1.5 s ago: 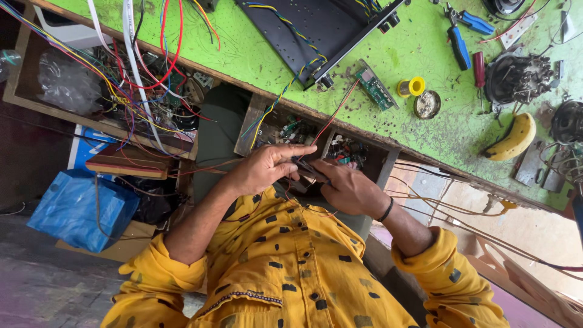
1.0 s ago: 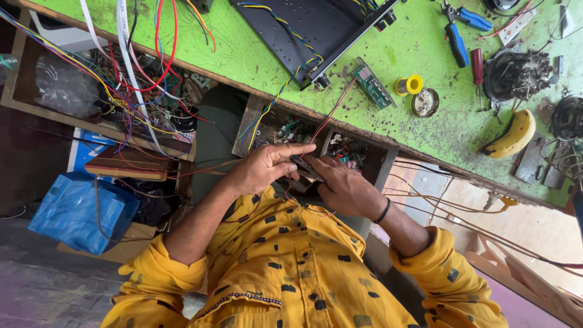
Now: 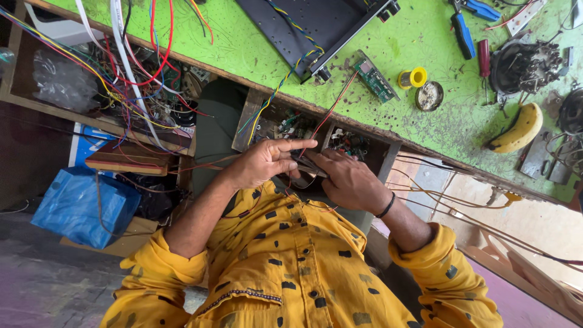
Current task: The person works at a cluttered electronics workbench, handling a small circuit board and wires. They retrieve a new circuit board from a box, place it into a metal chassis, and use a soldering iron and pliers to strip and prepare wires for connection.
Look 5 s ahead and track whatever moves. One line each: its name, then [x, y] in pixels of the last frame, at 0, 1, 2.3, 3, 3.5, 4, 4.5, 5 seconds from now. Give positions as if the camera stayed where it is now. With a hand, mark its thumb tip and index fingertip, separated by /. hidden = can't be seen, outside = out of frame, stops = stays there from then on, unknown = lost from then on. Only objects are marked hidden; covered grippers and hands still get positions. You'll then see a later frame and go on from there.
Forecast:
red and grey wire stripper: [310, 165] [503, 68] stops
small circuit board with red and black wires: [374, 78] [467, 148] outside outside outside outside outside outside
left hand: [297, 168]/[316, 143] [445, 236]/[443, 225] outside outside outside outside outside outside
right hand: [326, 182]/[311, 151] [491, 184]/[512, 173] outside outside outside outside outside outside

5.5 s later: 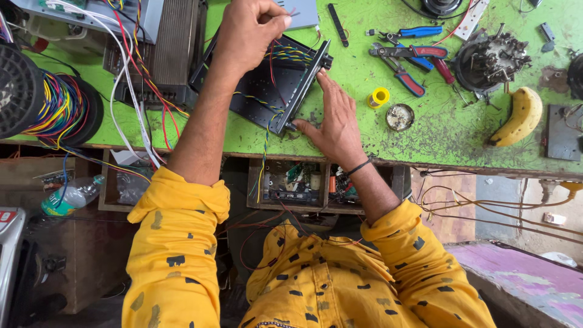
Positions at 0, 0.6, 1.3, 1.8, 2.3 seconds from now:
small circuit board with red and black wires: [305, 89] [305, 93] [310, 74] stops
left hand: [286, 18]/[283, 18] [301, 42]/[291, 45] [256, 158]/[207, 142] [204, 228]/[209, 240] [212, 208]/[213, 210]
right hand: [296, 125]/[322, 72] [295, 128]/[321, 77] [326, 98]/[344, 64] [338, 85]/[351, 109] [317, 70]/[326, 88]

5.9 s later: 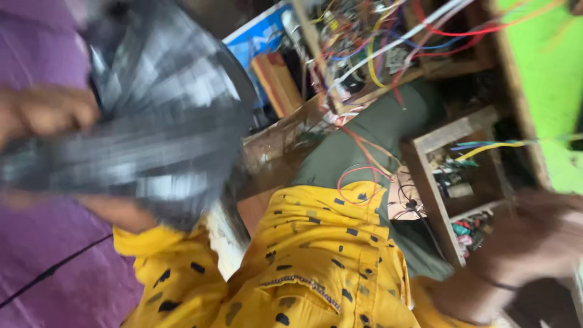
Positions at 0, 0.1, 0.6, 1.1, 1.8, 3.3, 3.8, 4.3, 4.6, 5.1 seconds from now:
black plastic bag: [155, 123] [203, 168] [351, 256] [304, 220] [293, 187] [278, 197] [174, 115] [189, 80] [236, 75] [236, 75]
pink and blue Advantech box: hidden hidden [355, 285] [306, 245] [304, 286] [388, 257] [398, 269] [408, 230] [385, 180] [389, 174]
pink and blue Advantech box: hidden hidden hidden [312, 240] [306, 219] [305, 218] [201, 129] [202, 59] hidden hidden
left hand: [74, 149]/[68, 121] [112, 181]/[114, 150] [345, 218]/[364, 199] [304, 187]/[326, 174] [293, 138]/[296, 148] [320, 194]/[332, 171] [157, 106]/[158, 101] [184, 58]/[172, 46] [349, 179]/[373, 132] [342, 166]/[371, 126]
right hand: [513, 217]/[524, 188] [440, 210]/[425, 177] [358, 280]/[379, 264] [334, 251]/[354, 234] [337, 326]/[359, 286] [367, 291]/[386, 270] [388, 318]/[404, 287] [397, 282]/[438, 269] [389, 244]/[440, 235] [390, 245]/[427, 231]

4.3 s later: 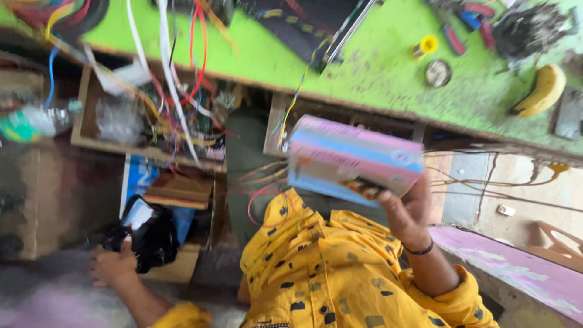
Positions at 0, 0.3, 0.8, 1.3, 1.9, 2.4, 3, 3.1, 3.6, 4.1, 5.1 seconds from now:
black plastic bag: [146, 235] [146, 214] stops
pink and blue Advantech box: [355, 161] [295, 159] [292, 154] [303, 148] [346, 137] [313, 168] [310, 168] [307, 167] [311, 158] [315, 172] [313, 168]
left hand: [126, 228]/[111, 230] [282, 179]/[266, 138] [270, 177]/[263, 135] [274, 177]/[270, 133] [314, 159]/[273, 80] [308, 167]/[303, 134] [319, 184]/[299, 148] [322, 182]/[300, 151] [324, 177]/[310, 161] [324, 184]/[308, 159] [324, 174]/[327, 147]
right hand: [385, 197]/[398, 160] [351, 183]/[369, 143] [352, 183]/[361, 150] [354, 159]/[357, 130] [391, 123]/[388, 94] [345, 145]/[352, 107] [356, 180]/[367, 149] [350, 179]/[362, 158] [343, 173]/[350, 164] [337, 188]/[345, 195] [344, 174]/[348, 156]

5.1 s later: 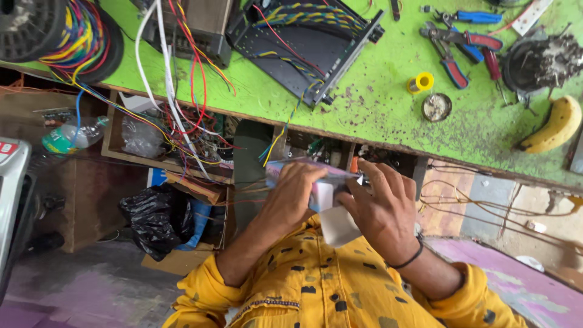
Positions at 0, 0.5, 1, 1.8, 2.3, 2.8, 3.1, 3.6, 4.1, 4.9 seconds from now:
pink and blue Advantech box: [314, 187] [321, 216] [347, 239] [312, 227] [415, 127] outside [537, 16] stops
printed clear plastic pouch: hidden hidden hidden [408, 238] [450, 213] [447, 197] [383, 181] [345, 207] [371, 217] outside
green circuit board with heatsink: hidden hidden hidden hidden [438, 218] [434, 204] [370, 187] [341, 207] [361, 210] [306, 157]
left hand: [323, 197]/[325, 171] [322, 217]/[336, 181] [321, 235]/[333, 202] [259, 203]/[270, 177] unknown
right hand: [342, 199]/[346, 181] [345, 218]/[347, 206] [409, 254]/[407, 246] [417, 251]/[407, 220] [476, 242]/[471, 223] [493, 232]/[500, 211] [432, 178]/[433, 154] [375, 189]/[378, 188] [395, 188]/[393, 191] outside

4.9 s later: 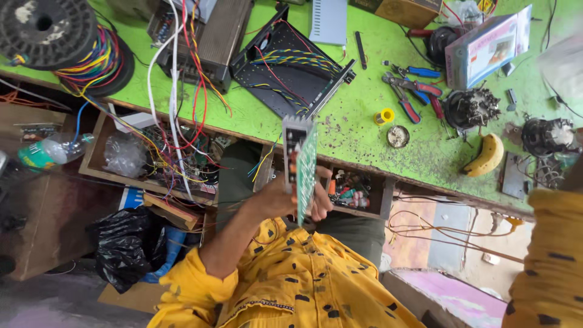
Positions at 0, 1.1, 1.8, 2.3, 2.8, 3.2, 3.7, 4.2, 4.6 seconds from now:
printed clear plastic pouch: [563, 68] hidden outside [579, 53] [507, 123] [356, 199] [373, 199] stops
green circuit board with heatsink: [300, 169] [313, 211] [397, 160] [210, 202] [202, 194] [207, 206] [285, 187] [343, 199] [346, 209]
left hand: [293, 199]/[323, 178] [341, 192]/[351, 134] [368, 141]/[366, 90] [186, 194]/[212, 179] [192, 206]/[212, 180] [199, 212]/[212, 182] [297, 198]/[297, 180] [320, 107]/[314, 72] [310, 55]/[311, 55]
right hand: [538, 58]/[541, 54] [355, 175]/[353, 164] [389, 200]/[381, 192] [526, 50]/[576, 51] [516, 118]/[523, 112] [344, 184]/[338, 185] [351, 208]/[357, 197] [339, 217]/[340, 196] [341, 225]/[344, 212]

